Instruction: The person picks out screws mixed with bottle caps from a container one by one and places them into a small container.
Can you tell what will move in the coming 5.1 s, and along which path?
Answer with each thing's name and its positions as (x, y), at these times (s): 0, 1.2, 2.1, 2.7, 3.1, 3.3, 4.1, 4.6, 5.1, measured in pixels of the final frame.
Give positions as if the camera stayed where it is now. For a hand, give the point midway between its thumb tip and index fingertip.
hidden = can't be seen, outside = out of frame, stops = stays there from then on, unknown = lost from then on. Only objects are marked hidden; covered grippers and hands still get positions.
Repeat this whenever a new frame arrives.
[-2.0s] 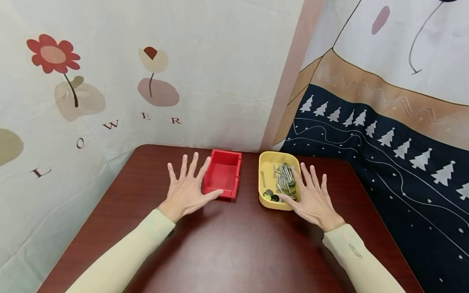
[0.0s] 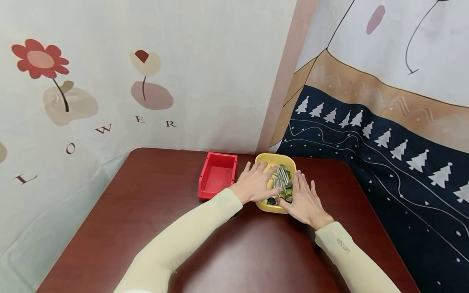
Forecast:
silver screw: hidden hidden hidden hidden hidden hidden (266, 168) (248, 159) (230, 159)
left hand: (273, 178) (280, 177) (275, 168) (270, 169) (265, 173) (265, 172) (260, 170) (244, 160) (226, 159)

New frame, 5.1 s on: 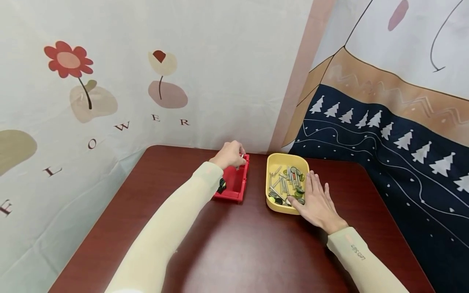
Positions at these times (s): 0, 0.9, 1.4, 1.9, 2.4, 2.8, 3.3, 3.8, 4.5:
silver screw: (243, 156) (233, 171) stops
left hand: (238, 158) (230, 173) (230, 175) (232, 166) (246, 156) (265, 162) (285, 169) (288, 176) (288, 172)

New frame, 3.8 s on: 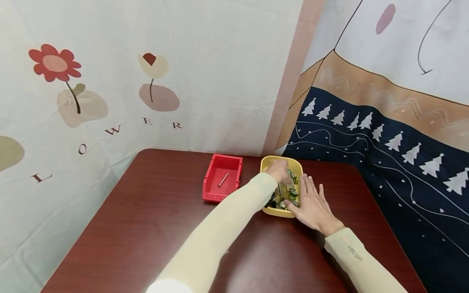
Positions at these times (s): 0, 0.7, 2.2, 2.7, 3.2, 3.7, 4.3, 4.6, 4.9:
silver screw: hidden hidden hidden hidden (272, 169) (262, 164) (248, 162) (238, 161) (233, 162)
left hand: (282, 178) (282, 174) (269, 178) (271, 174) (267, 172) (258, 168) (243, 164) (234, 164) (228, 165)

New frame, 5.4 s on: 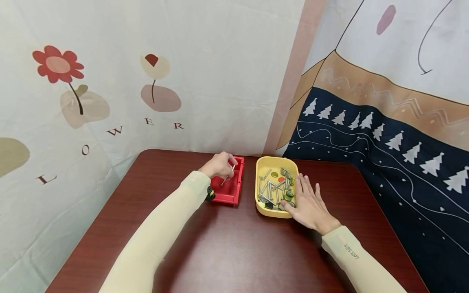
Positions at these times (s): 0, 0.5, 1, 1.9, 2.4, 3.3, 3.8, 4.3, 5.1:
silver screw: (233, 168) (233, 171) (232, 181) stops
left hand: (228, 171) (228, 172) (229, 167) (257, 170) (275, 178) (281, 188) (280, 189) (278, 184) (270, 174)

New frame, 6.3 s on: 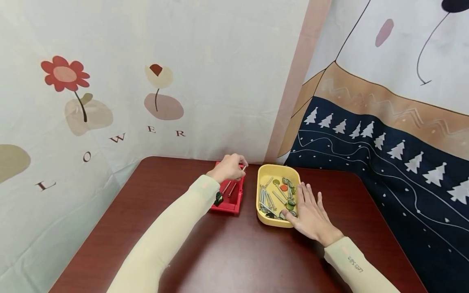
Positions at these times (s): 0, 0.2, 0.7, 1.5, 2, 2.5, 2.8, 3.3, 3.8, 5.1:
silver screw: (244, 168) (240, 168) (233, 172) (230, 181) (237, 192) stops
left hand: (240, 171) (235, 170) (227, 174) (226, 180) (227, 177) (235, 172) (242, 173) (254, 176) (270, 183) (273, 186)

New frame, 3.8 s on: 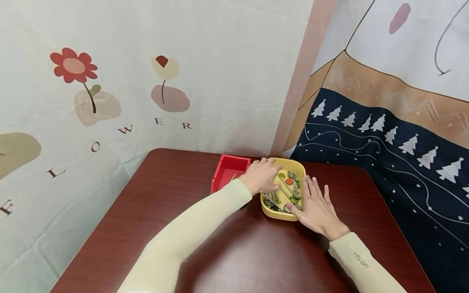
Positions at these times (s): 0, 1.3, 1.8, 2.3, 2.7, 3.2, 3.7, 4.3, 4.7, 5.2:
silver screw: hidden hidden hidden hidden hidden hidden (275, 169) (259, 164) (247, 164) (237, 163)
left hand: (275, 177) (278, 180) (278, 180) (280, 185) (279, 181) (273, 181) (270, 174) (253, 168) (241, 167) (230, 167)

